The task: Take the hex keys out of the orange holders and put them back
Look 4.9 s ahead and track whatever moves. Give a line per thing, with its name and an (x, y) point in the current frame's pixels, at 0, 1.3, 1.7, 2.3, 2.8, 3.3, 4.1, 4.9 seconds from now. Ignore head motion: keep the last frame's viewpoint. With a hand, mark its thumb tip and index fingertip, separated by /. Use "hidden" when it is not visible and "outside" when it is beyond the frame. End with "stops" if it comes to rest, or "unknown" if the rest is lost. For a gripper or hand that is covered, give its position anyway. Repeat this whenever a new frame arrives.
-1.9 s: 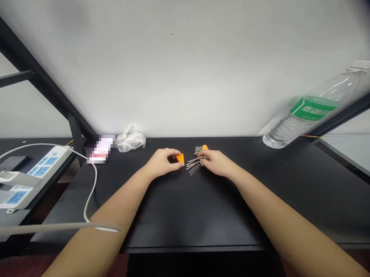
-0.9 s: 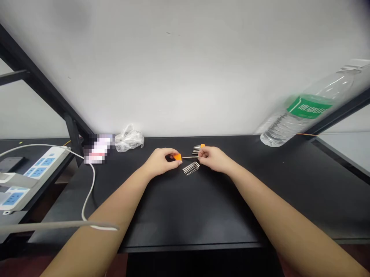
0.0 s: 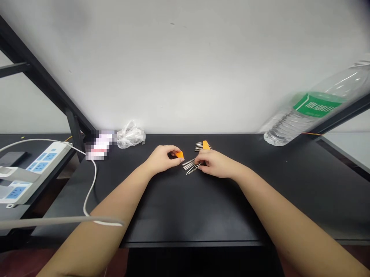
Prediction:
right hand: (202, 168)/(196, 166) (201, 172)/(202, 174) (200, 171)/(202, 174) (201, 168)/(201, 173) (205, 168)/(205, 173) (200, 170)/(201, 175) (198, 168)/(192, 160) (197, 172)/(198, 176)

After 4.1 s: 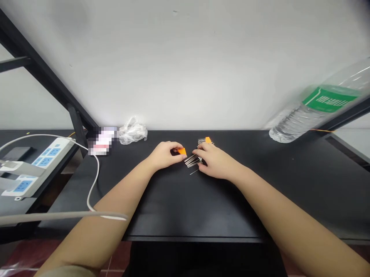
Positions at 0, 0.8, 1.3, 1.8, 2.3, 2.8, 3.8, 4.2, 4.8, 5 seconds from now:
orange hex key holder: (182, 152) (181, 150) (180, 149) (181, 149) (181, 149) (183, 149) (191, 153) (188, 148) (187, 145) (186, 145)
left hand: (186, 157)/(185, 151) (184, 156)/(184, 148) (182, 156)/(184, 146) (182, 156)/(185, 145) (182, 157)/(185, 145) (185, 156)/(187, 144) (192, 161)/(196, 146) (188, 156)/(191, 141) (188, 154)/(187, 134) (188, 153)/(187, 134)
right hand: (201, 164)/(194, 156) (199, 168)/(200, 172) (198, 160)/(192, 157) (206, 152)/(203, 155) (204, 155)/(203, 155) (202, 149)/(194, 147) (200, 149)/(194, 144) (208, 156)/(209, 158) (208, 149)/(205, 149) (208, 149)/(204, 149)

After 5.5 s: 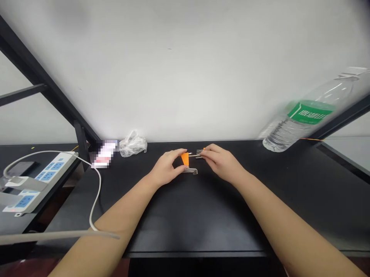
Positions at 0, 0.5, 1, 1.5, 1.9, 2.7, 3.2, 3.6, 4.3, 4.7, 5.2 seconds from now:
left hand: (186, 167)/(187, 151) (192, 172)/(193, 157) (190, 171)/(191, 154) (183, 164)/(182, 150) (185, 165)/(184, 151) (186, 168)/(186, 152) (191, 172)/(192, 158) (190, 171)/(191, 157) (186, 167)/(186, 153) stops
right hand: (206, 158)/(198, 156) (198, 163)/(192, 161) (196, 161)/(188, 157) (199, 168)/(197, 170) (207, 169)/(208, 170) (201, 159)/(198, 161) (199, 163)/(194, 166) (195, 164)/(195, 167) (203, 169)/(202, 170) (205, 167)/(203, 168) (202, 164)/(196, 165)

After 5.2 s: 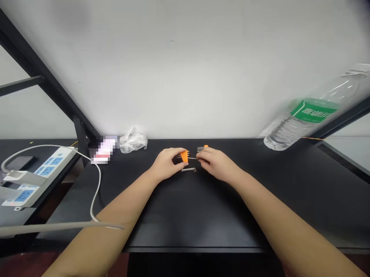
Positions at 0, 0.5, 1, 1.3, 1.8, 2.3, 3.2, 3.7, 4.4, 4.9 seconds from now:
bunch of silver hex keys: (189, 169) (189, 169) (189, 169) (189, 169) (189, 169) (189, 169) (183, 162) (180, 158) stops
right hand: (203, 161)/(197, 162) (198, 162)/(193, 163) (200, 169)/(198, 171) (205, 171)/(206, 171) (207, 173)/(208, 173) (201, 165)/(200, 167) (202, 159)/(197, 161) (195, 161)/(192, 159) (196, 168)/(195, 170) (203, 167)/(203, 168)

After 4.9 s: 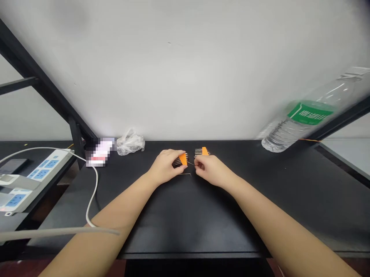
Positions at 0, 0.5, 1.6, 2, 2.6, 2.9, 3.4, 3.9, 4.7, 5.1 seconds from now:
orange hex key holder: (183, 159) (183, 159) (183, 159) (181, 158) (182, 159) (183, 159) (182, 159) (184, 161) (178, 154) (172, 157)
left hand: (186, 167)/(186, 153) (185, 166)/(186, 153) (185, 166)/(186, 155) (183, 164)/(185, 154) (183, 165)/(187, 154) (184, 165)/(187, 153) (183, 165)/(187, 153) (186, 169)/(188, 154) (180, 160)/(180, 148) (174, 162)/(176, 150)
right hand: (201, 170)/(201, 171) (200, 167)/(201, 171) (193, 163)/(191, 164) (191, 171)/(190, 171) (200, 176)/(201, 178) (199, 170)/(198, 173) (199, 168)/(196, 172) (193, 166)/(190, 167) (188, 173)/(182, 159) (209, 158)/(205, 146)

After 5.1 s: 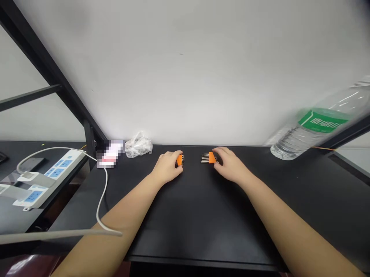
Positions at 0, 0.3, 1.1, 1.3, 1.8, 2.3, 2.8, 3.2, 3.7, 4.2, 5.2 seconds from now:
orange hex key holder: (212, 158) (205, 163) (195, 172) (196, 173) (197, 169) (197, 171) (198, 172) (196, 169) (197, 172) (196, 172) (191, 176)
bunch of silver hex keys: (182, 160) (179, 155) (171, 155) stops
bunch of silver hex keys: (206, 158) (198, 162) (189, 172) (190, 173) (202, 169) (203, 171) (203, 173) (201, 169) (201, 171) (202, 171) (210, 168)
left hand: (181, 166)/(183, 153) (178, 162)/(179, 151) (195, 179)/(196, 172) (197, 180)/(198, 171) (200, 178)/(199, 172) (198, 179)/(197, 175) (200, 180)/(197, 176) (198, 177)/(195, 172) (199, 180)/(196, 176) (197, 179)/(192, 176) (193, 182)/(185, 180)
right hand: (217, 162)/(212, 150) (206, 169)/(203, 157) (197, 182)/(190, 165) (198, 181)/(192, 164) (202, 168)/(200, 163) (201, 163)/(200, 172) (202, 163)/(201, 172) (202, 163)/(201, 166) (202, 168)/(202, 170) (201, 164)/(205, 172) (207, 156)/(213, 163)

